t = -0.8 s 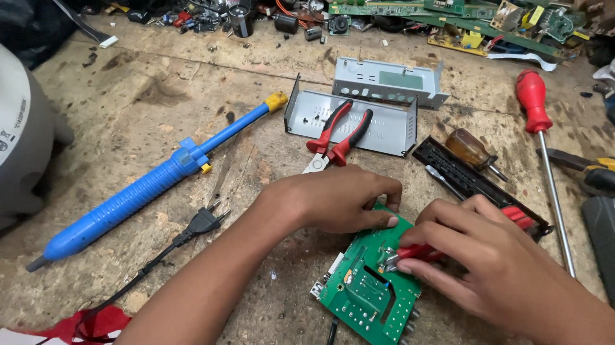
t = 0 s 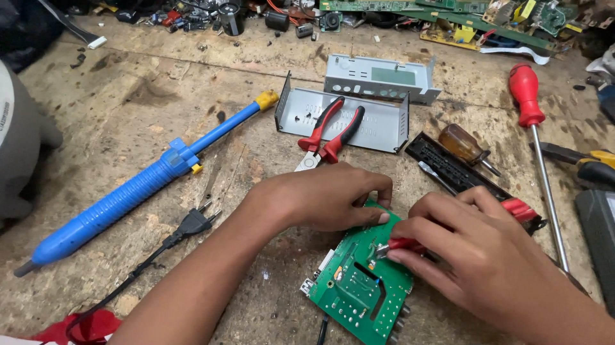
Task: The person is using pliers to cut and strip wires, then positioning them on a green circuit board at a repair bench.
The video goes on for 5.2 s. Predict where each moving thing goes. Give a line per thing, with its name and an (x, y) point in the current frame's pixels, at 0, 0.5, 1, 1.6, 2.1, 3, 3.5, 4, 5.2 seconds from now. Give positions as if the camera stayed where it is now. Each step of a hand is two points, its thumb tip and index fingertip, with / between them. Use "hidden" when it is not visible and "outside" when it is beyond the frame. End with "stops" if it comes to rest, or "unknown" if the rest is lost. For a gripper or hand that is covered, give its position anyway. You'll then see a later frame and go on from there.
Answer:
green circuit board with power cord: (365, 276) (366, 276) (365, 276) (368, 275) (370, 273) (391, 241) (420, 216) (401, 227) (394, 233)
red utility knife: (455, 229) (451, 231) (458, 229) (516, 205) (563, 205) stops
left hand: (383, 220)/(380, 207) (385, 220)/(380, 209) (384, 220)/(378, 209) (384, 220)/(379, 211) (385, 220)/(376, 203) (394, 204)/(379, 201) (395, 136)/(380, 170) (400, 161)/(379, 166) (393, 172)/(372, 168)
right hand: (393, 254)/(401, 239) (389, 257)/(397, 243) (398, 256)/(403, 239) (442, 218)/(448, 199) (423, 273)/(425, 199) (438, 279)/(431, 260) (496, 178)/(488, 185) (457, 189)/(458, 202) (436, 215)/(445, 203)

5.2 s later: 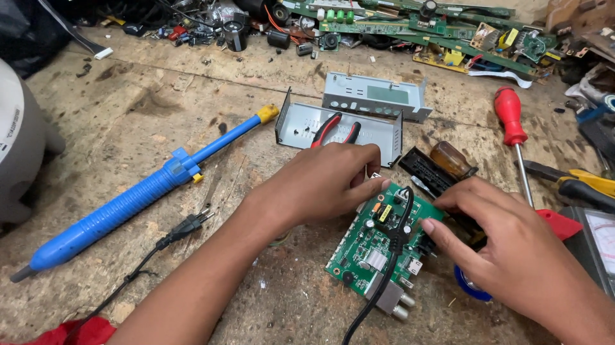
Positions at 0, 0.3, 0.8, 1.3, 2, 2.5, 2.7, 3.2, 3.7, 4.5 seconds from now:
green circuit board with power cord: (388, 243) (388, 249) (383, 266) (379, 272) (459, 234) (404, 261) (404, 263) (398, 259) (396, 250) (390, 255)
red utility knife: (540, 220) (540, 220) (540, 220) (540, 220) (540, 220) (540, 220) (540, 220) (540, 220) (540, 220) (518, 217)
left hand: (387, 185)/(368, 181) (392, 191)/(374, 186) (397, 205)/(382, 196) (401, 210)/(382, 203) (410, 167)/(390, 172) (397, 210)/(379, 212) (389, 210)/(377, 214) (385, 215)/(374, 213) (391, 213)/(371, 219) (403, 225)/(383, 221)
right hand: (427, 227)/(436, 215) (429, 231)/(448, 226) (425, 254)/(452, 250) (430, 254)/(444, 259) (505, 199)/(511, 233) (430, 266)/(435, 242) (435, 242)/(431, 213) (424, 248)/(409, 234) (430, 243)/(408, 229) (472, 222)/(463, 199)

